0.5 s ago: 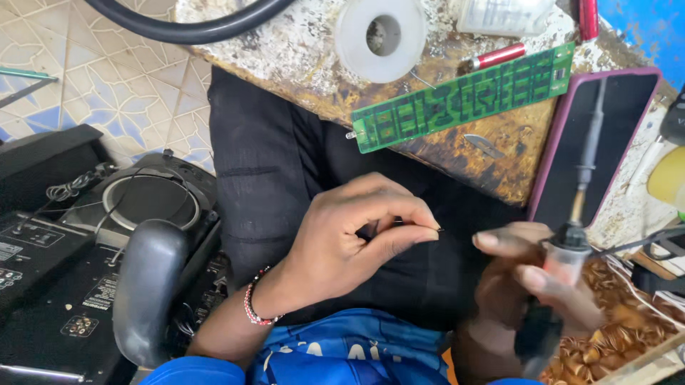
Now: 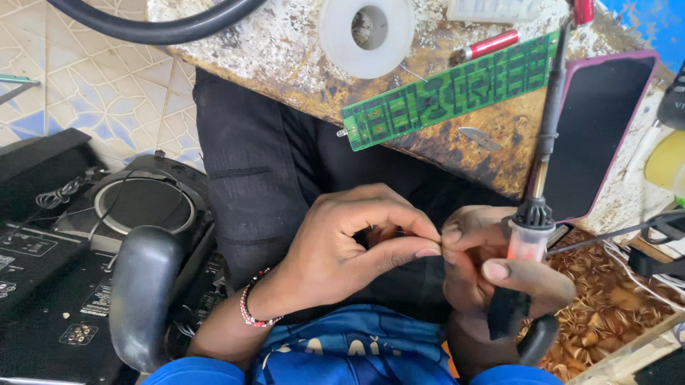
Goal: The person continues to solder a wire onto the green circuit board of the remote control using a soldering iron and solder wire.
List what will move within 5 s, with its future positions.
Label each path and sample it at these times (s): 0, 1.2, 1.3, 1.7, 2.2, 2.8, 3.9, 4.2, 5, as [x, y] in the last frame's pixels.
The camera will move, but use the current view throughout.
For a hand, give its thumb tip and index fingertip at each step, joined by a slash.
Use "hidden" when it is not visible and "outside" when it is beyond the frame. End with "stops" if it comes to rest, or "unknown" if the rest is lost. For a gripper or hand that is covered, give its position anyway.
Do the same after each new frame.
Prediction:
soldering iron with red-lit handle: [533, 216] [580, 200] [585, 199] [592, 213] [572, 243] [566, 238] [539, 223] [545, 226] [548, 227]
short thin wire: [441, 245] [405, 139] [401, 137] [407, 137] [404, 132] [398, 135] stops
left hand: [434, 253]/[435, 243] [393, 147]/[386, 137] [390, 146]/[388, 136] [399, 150]/[393, 139] [400, 138]/[391, 138] [392, 140]/[386, 143] [387, 135]/[379, 145] stops
right hand: [458, 254]/[498, 268] [511, 274]/[516, 245] [532, 256]/[492, 238] [553, 276]/[517, 246] [570, 332]/[566, 274] [606, 334]/[590, 263] [605, 315]/[561, 239] [614, 319]/[577, 231] [611, 317]/[576, 237]

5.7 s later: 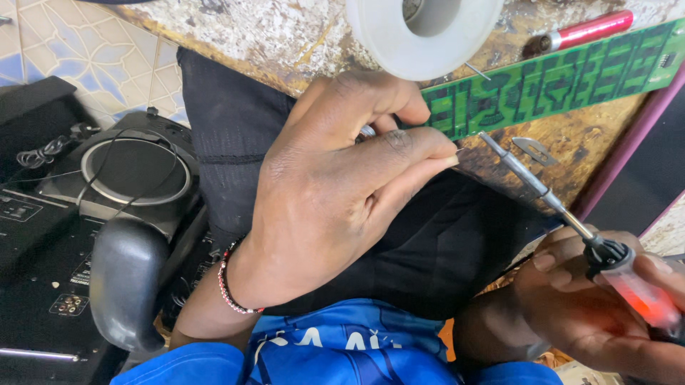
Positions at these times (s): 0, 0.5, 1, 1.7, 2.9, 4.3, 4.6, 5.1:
soldering iron with red-lit handle: [604, 252] [602, 250] [596, 250] [603, 255] [610, 264] [571, 256] [571, 256] [583, 260]
short thin wire: [460, 149] [459, 144] [459, 144] [458, 141] [438, 162] [432, 167] stops
left hand: [448, 155]/[441, 152] [446, 151]/[433, 156] [447, 149]/[430, 158] [446, 149]/[428, 161] [427, 165]/[428, 158] [419, 163]/[411, 174] stops
right hand: [669, 378]/[642, 261] [672, 382]/[645, 263] [657, 376]/[598, 278] [665, 381]/[637, 269] [665, 384]/[643, 273] outside/[607, 266] [645, 384]/[602, 264] outside/[616, 277]

